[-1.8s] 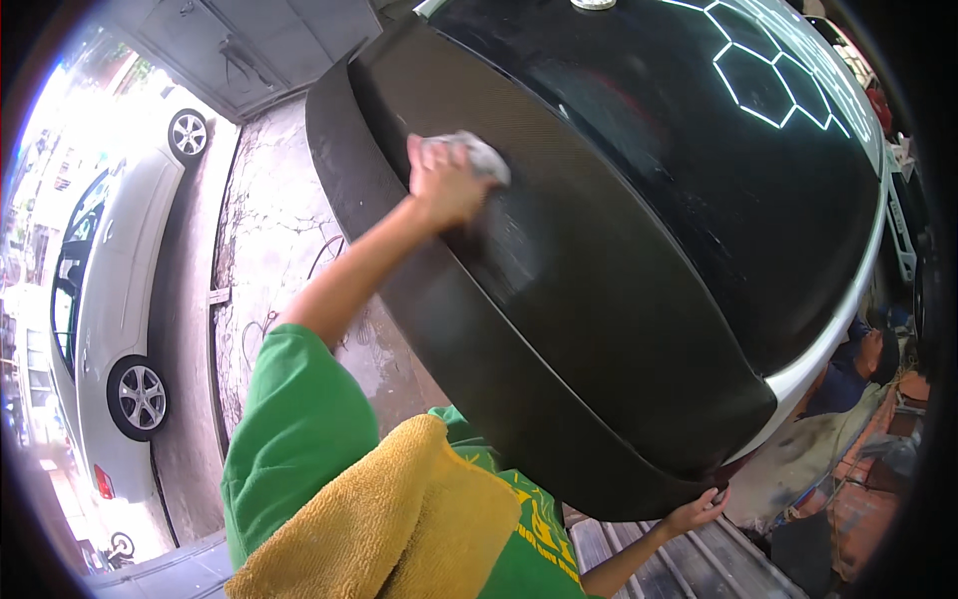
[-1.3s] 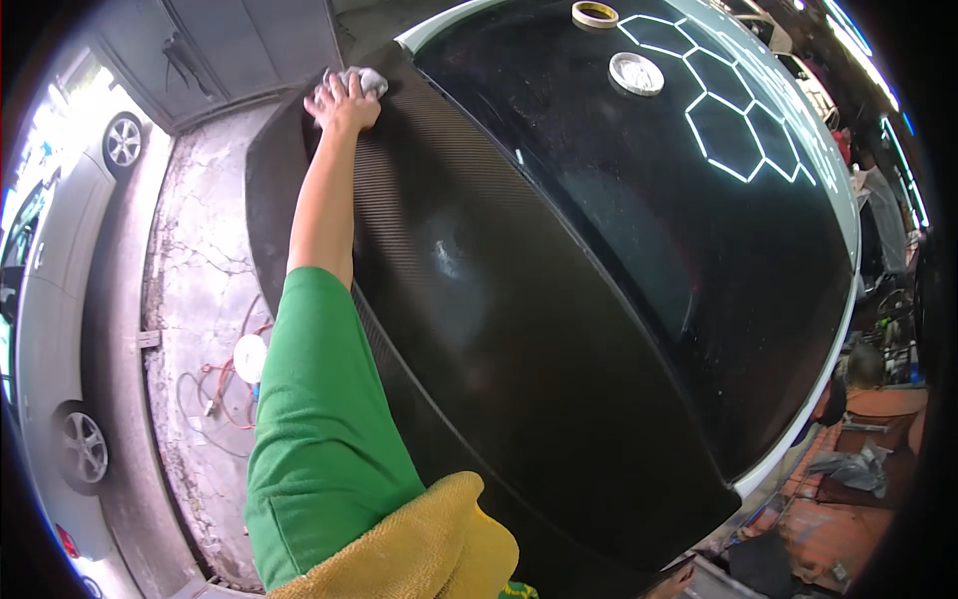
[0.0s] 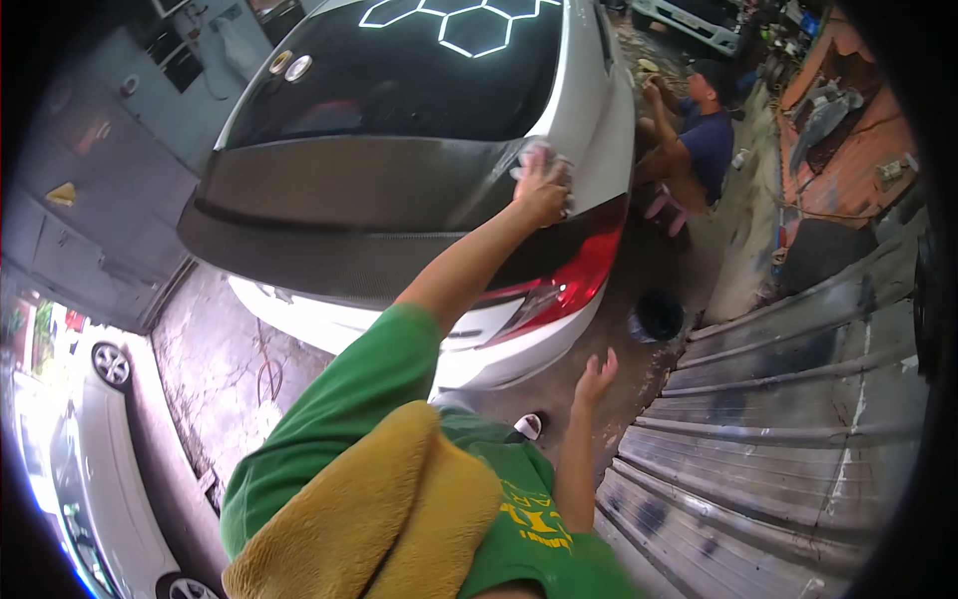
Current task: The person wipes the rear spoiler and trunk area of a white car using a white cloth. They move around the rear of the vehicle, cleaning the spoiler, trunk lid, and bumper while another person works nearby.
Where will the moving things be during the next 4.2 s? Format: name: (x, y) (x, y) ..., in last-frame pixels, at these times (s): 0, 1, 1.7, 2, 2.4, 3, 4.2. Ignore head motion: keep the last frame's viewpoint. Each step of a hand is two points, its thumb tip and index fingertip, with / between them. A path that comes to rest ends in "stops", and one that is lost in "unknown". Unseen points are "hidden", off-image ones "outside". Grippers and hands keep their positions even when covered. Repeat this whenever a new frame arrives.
white cloth: (540, 168) (327, 264) (647, 376) (659, 391) (586, 237) (581, 219) (611, 80)
left hand: (555, 209)/(563, 188) (338, 275)/(342, 258) (625, 374)/(629, 364) (637, 314)/(656, 290) (530, 135)/(527, 118) (521, 110)/(495, 93) (531, 115)/(504, 114)
right hand: (593, 356)/(610, 347) (598, 437)/(602, 430) (625, 423)/(621, 405) (681, 401)/(678, 381) (573, 258)/(586, 232) (579, 243)/(582, 209) (611, 79)/(615, 78)

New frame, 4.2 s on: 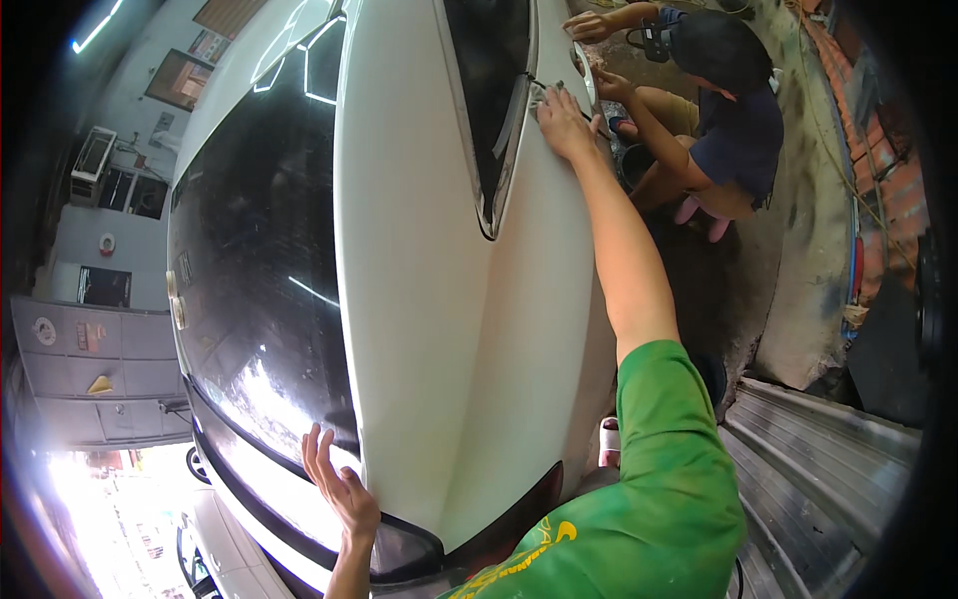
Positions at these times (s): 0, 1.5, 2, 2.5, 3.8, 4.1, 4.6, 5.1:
white cloth: (545, 99) (436, 476) (347, 210) (333, 209) (448, 484) (601, 376) (503, 408) (551, 127)
left hand: (344, 464)/(329, 432) (351, 430)/(325, 410) (343, 452)/(312, 438) (333, 465)/(311, 450) (335, 452)/(306, 438) (386, 448)/(341, 427) (344, 455)/(316, 432) (329, 460)/(312, 444)
right hand: (542, 104)/(553, 88) (436, 502)/(422, 468) (362, 237)/(338, 199) (358, 223)/(339, 211) (475, 505)/(442, 487) (611, 370)/(604, 351) (505, 437)/(493, 397) (545, 143)/(554, 116)

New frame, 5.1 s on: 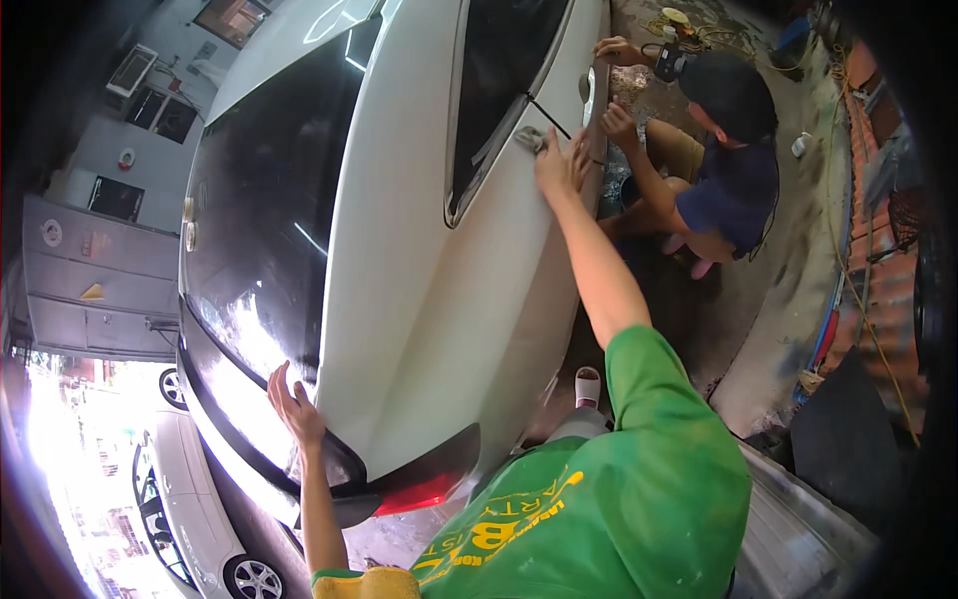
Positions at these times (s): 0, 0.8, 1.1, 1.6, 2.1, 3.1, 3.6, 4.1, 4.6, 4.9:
white cloth: (539, 144) (503, 211) (509, 256) (563, 347) (544, 217) (551, 366) (572, 161) (534, 406) (516, 426) (541, 440)
left hand: (295, 382)/(284, 368) (287, 392)/(281, 380) (285, 395)/(280, 384) (282, 381)/(281, 370) (296, 371)/(293, 355) (291, 391)/(286, 378) (277, 395)/(273, 386) (281, 386)/(280, 373) (297, 356)/(293, 342) (341, 395)/(322, 385)
right hand: (530, 157)/(545, 135) (508, 237)/(492, 205) (494, 266)/(521, 228) (563, 326)/(568, 321) (527, 243)/(534, 214) (538, 355)/(547, 339) (567, 162)/(576, 162) (527, 398)/(540, 386) (507, 442)/(505, 429) (545, 445)/(548, 426)

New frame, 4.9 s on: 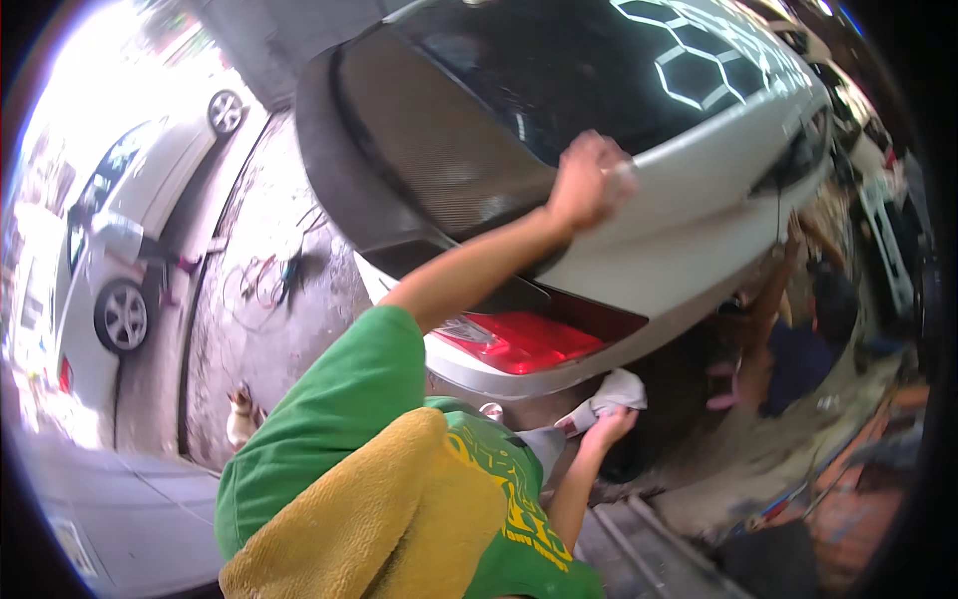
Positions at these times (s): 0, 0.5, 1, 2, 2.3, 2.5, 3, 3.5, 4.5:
white cloth: (618, 394) (479, 213) (468, 211) (407, 83) (480, 112) (522, 160) (503, 289) (384, 163) (247, 278)
left hand: (625, 198)/(630, 177) (531, 243)/(520, 220) (525, 228)/(480, 206) (417, 90)/(406, 83) (483, 130)/(480, 115) (526, 182)/(526, 159) (472, 293)/(483, 269) (384, 474)/(383, 474) (271, 395)/(278, 396)
right hand: (621, 399)/(630, 387) (506, 253)/(501, 219) (669, 146)/(672, 123) (694, 176)/(702, 160) (689, 168)/(697, 153) (688, 163)/(694, 147) (501, 330)/(503, 273) (370, 212)/(399, 150) (253, 278)/(245, 274)

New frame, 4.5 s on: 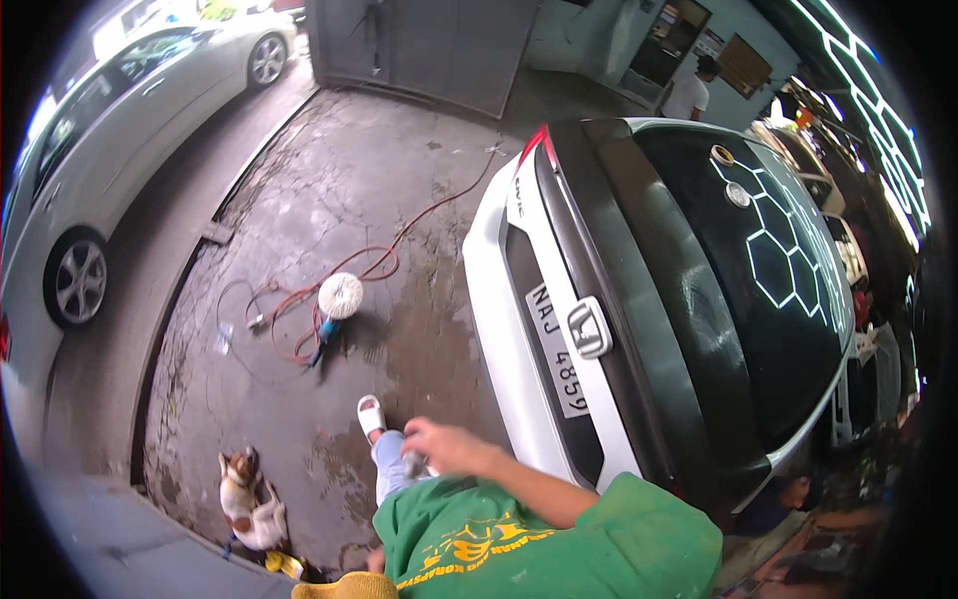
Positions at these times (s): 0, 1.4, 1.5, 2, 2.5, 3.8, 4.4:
white cloth: (418, 458) (635, 115) (655, 123) (659, 136) stops
left hand: (346, 528)/(352, 528) (627, 117)/(626, 108) (644, 126)/(642, 110) (564, 114)/(564, 105) (421, 213)/(415, 214) (459, 201)/(456, 205) (437, 204)/(433, 210)
right hand: (430, 461)/(409, 449) (624, 180)/(637, 169) (631, 180)/(645, 167) (727, 207)/(744, 186) (728, 205)/(735, 175) (726, 197)/(747, 184) (724, 206)/(744, 178)

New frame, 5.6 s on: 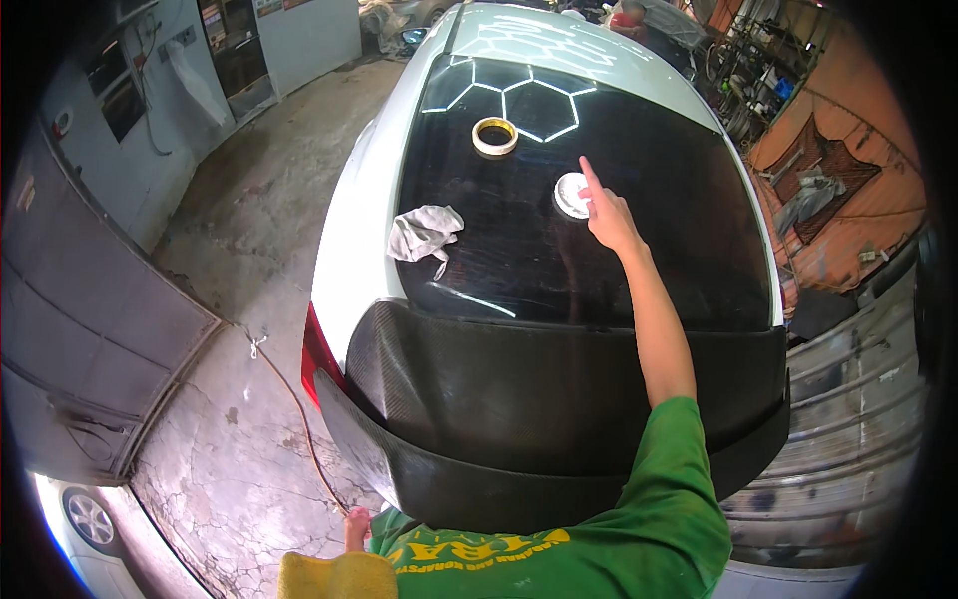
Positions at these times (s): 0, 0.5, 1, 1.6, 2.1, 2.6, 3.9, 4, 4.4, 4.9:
round white dish of polish: (575, 195) (576, 198) (575, 203) (570, 215) stops
left hand: (367, 507)/(368, 508) (361, 497)/(363, 499) (362, 498)/(364, 499) (375, 518)/(375, 521) (344, 496)/(346, 490) (312, 513)/(313, 518) (310, 502)/(313, 500) (307, 496)/(310, 495) (313, 478)/(315, 477) (321, 480)/(323, 477)
right hand: (593, 209)/(584, 160) (584, 204)/(569, 157) (595, 199)/(580, 152) (576, 269)/(559, 234) (340, 416)/(317, 386) (352, 450)/(332, 423) (296, 418)/(309, 374) (293, 407)/(304, 364) (318, 465)/(328, 428) (441, 533)/(488, 500)

